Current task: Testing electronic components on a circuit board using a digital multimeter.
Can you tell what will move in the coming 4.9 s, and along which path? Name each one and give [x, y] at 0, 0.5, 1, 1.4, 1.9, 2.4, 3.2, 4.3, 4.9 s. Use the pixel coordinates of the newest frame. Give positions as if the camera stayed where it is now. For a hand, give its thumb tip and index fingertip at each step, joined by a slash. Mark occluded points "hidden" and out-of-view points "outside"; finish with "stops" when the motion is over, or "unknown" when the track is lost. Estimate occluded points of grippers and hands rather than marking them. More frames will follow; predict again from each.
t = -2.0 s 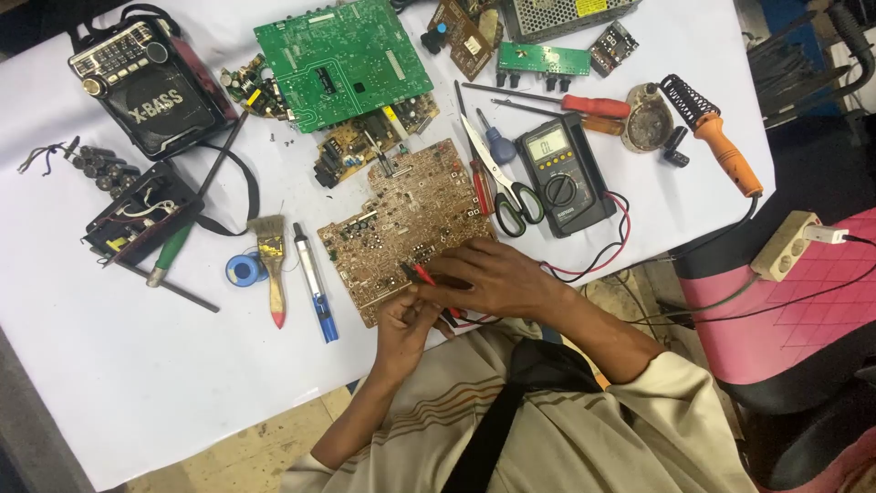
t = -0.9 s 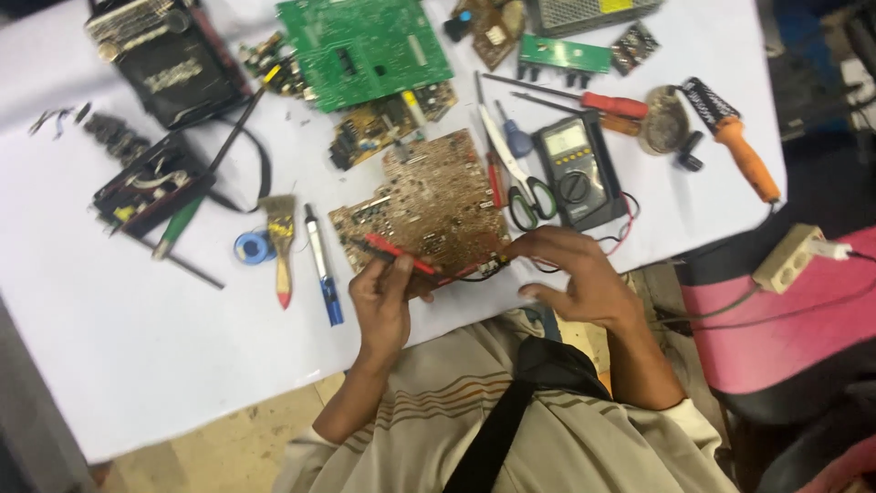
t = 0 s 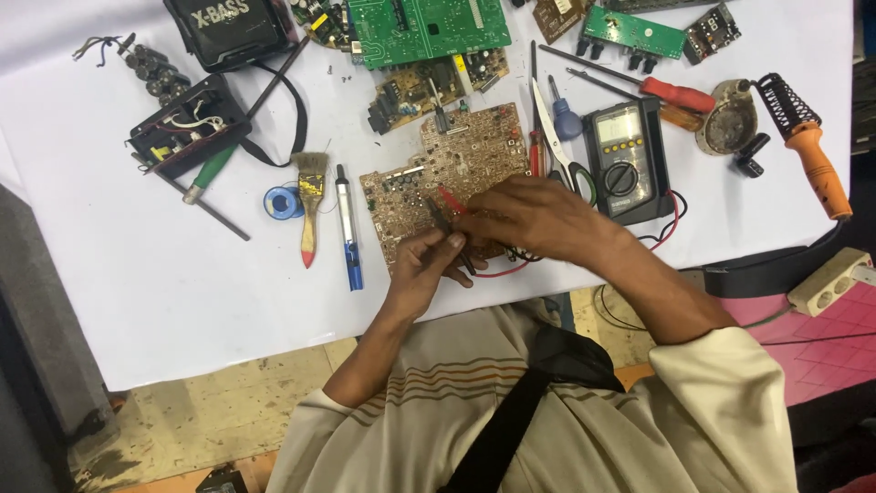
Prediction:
red multimeter probe: [465, 212] [783, 99] [503, 177] [477, 187] [444, 187] [489, 179] [498, 186] [493, 195] [500, 201]
black multimeter probe: [449, 234] [398, 241] [420, 248] [434, 236] [453, 248] [435, 261] [440, 236] [440, 227] [453, 236]
left hand: [463, 239]/[472, 228] [415, 248]/[425, 232] [433, 251]/[448, 240] [438, 229]/[452, 238] [428, 250]/[420, 218] [445, 242]/[447, 241] [452, 235]/[449, 229] [447, 231]/[447, 219] [459, 235]/[465, 226]
right hand: [485, 227]/[470, 226] [752, 147]/[764, 129] [497, 191]/[484, 177] [487, 215]/[475, 209] [462, 213]/[445, 213] [493, 198]/[482, 180] [502, 198]/[490, 182] [498, 198]/[489, 193] [501, 200]/[491, 194]

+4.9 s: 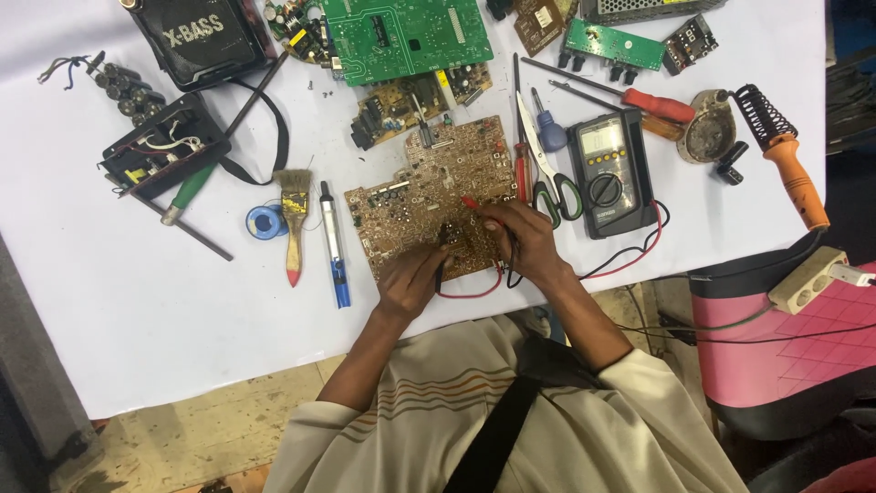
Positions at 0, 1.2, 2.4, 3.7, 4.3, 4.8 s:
red multimeter probe: [486, 218] [487, 223] [487, 207] [484, 191] stops
black multimeter probe: [441, 255] [439, 252] [430, 247] [437, 228] stops
left hand: [446, 253]/[452, 245] [445, 248]/[445, 241] [431, 248]/[437, 238] [446, 229]/[445, 219] stops
right hand: [487, 218]/[478, 212] [485, 224]/[479, 220] [477, 210]/[474, 203] [479, 193]/[469, 191] stops

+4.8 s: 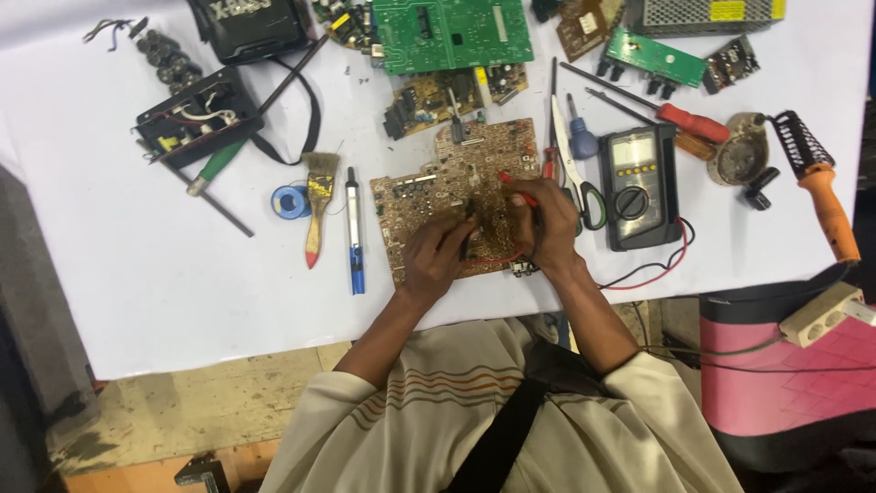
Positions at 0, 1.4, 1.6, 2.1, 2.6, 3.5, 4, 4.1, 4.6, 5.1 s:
red multimeter probe: [519, 190] [529, 198] [532, 198] [525, 201] [503, 210] [504, 205] [502, 207] [501, 208] [503, 207] [516, 196]
black multimeter probe: [467, 227] [468, 227] [470, 229] [463, 232] [455, 240] [452, 235] stops
left hand: [474, 228]/[473, 220] [470, 231]/[477, 220] [471, 230]/[480, 221] [466, 233]/[473, 224] [457, 244]/[464, 230] [458, 240]/[460, 226] [452, 240]/[454, 226] [449, 238]/[453, 224] [454, 238]/[453, 226] [446, 236]/[456, 225]
right hand: [512, 195]/[504, 187] [525, 199]/[518, 196] [526, 199]/[520, 197] [523, 200]/[517, 199] [496, 213]/[492, 206] [498, 206]/[491, 200] [494, 209]/[490, 204] [494, 208]/[491, 204] [495, 208]/[492, 202] [513, 196]/[506, 193]

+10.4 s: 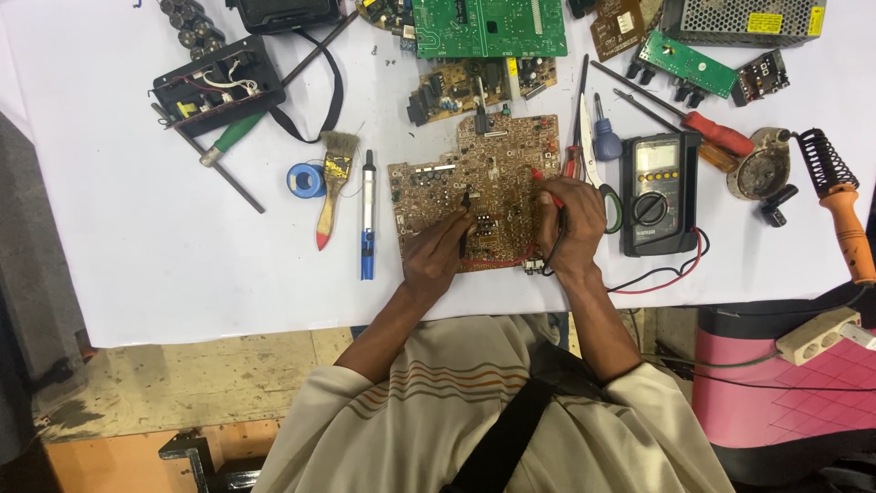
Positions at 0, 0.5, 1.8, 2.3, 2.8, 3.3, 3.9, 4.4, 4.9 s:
red multimeter probe: [549, 190] [548, 192] [548, 191] [549, 191] [549, 190] [548, 210] [547, 217] stops
right hand: [545, 191]/[540, 186] [544, 191]/[540, 187] [543, 192]/[538, 188] [544, 192]/[539, 188] [545, 192]/[539, 189] [546, 210]/[540, 206] [544, 217]/[538, 215] stops

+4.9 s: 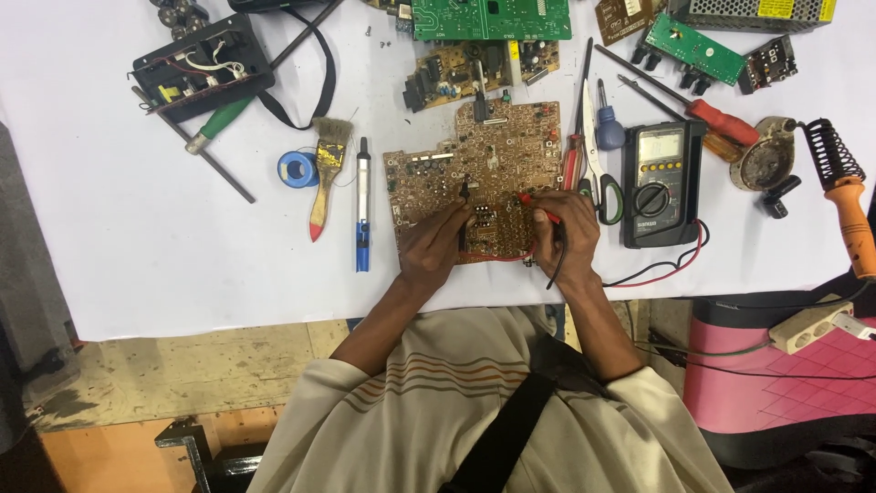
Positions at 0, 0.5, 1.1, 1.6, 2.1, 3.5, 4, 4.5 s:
red multimeter probe: [542, 210] [541, 209] [540, 208] [540, 209] [551, 202] [512, 166] stops
right hand: [539, 210]/[534, 208] [539, 209]/[532, 207] [539, 209]/[532, 206] [540, 209]/[534, 207] [547, 204]/[542, 197] [507, 171]/[500, 163] stops

